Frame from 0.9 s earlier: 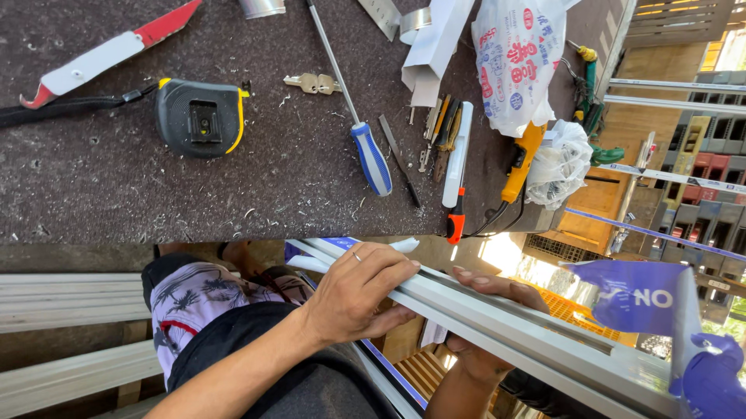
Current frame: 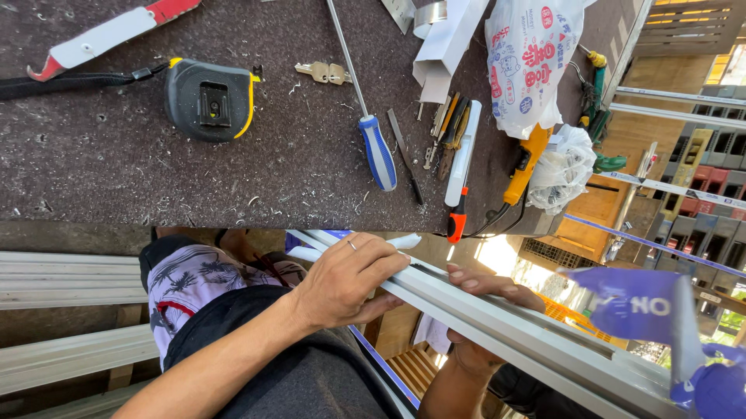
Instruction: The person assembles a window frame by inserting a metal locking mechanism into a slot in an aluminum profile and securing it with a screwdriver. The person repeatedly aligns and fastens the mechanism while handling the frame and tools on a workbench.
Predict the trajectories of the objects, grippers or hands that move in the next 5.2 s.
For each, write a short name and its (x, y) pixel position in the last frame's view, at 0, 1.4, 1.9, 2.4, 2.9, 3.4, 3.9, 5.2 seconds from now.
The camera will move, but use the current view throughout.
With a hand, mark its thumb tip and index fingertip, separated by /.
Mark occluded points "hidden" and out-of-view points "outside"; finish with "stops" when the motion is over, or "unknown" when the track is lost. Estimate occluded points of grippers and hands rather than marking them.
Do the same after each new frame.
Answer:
white aluminum window frame: (501, 326) (497, 319) (486, 304) (484, 276) (465, 244) (376, 184) (324, 335) (318, 355)
white metal locking mechanism: hidden hidden hidden (477, 344) (448, 289) (427, 175) (448, 173) (448, 173)
left hand: (402, 300)/(406, 259) (393, 288)/(401, 255) (416, 280)/(415, 241) (414, 276)/(416, 232) (389, 284)/(404, 249) (354, 267)/(369, 237) (356, 287)/(351, 245) (361, 292)/(380, 274)
right hand: (454, 331)/(508, 288) (472, 328)/(568, 312) (566, 366)/(656, 379) (523, 407)/(562, 413) (529, 293)/(534, 286) (483, 130)/(492, 127) (365, 293)/(412, 232) (356, 279)/(393, 261)

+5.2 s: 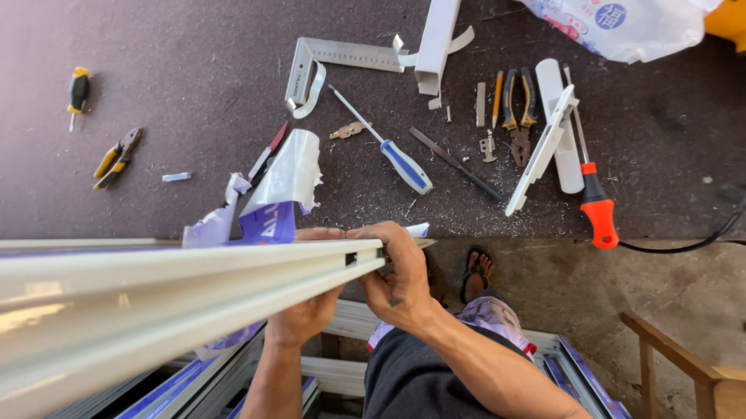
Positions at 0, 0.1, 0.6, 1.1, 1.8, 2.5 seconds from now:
white aluminum window frame: (256, 277) (254, 273) (264, 244) (275, 203) (308, 191) (292, 253)
left hand: (348, 266)/(337, 244) (351, 265)/(345, 243) (342, 270)/(342, 249) (343, 264)/(331, 237) (354, 265)/(346, 232) (293, 255)/(275, 248)
right hand: (354, 260)/(359, 236) (358, 256)/(361, 237) (352, 271)/(372, 219) (344, 260)/(368, 223) (365, 271)/(402, 221) (589, 200)/(595, 188)

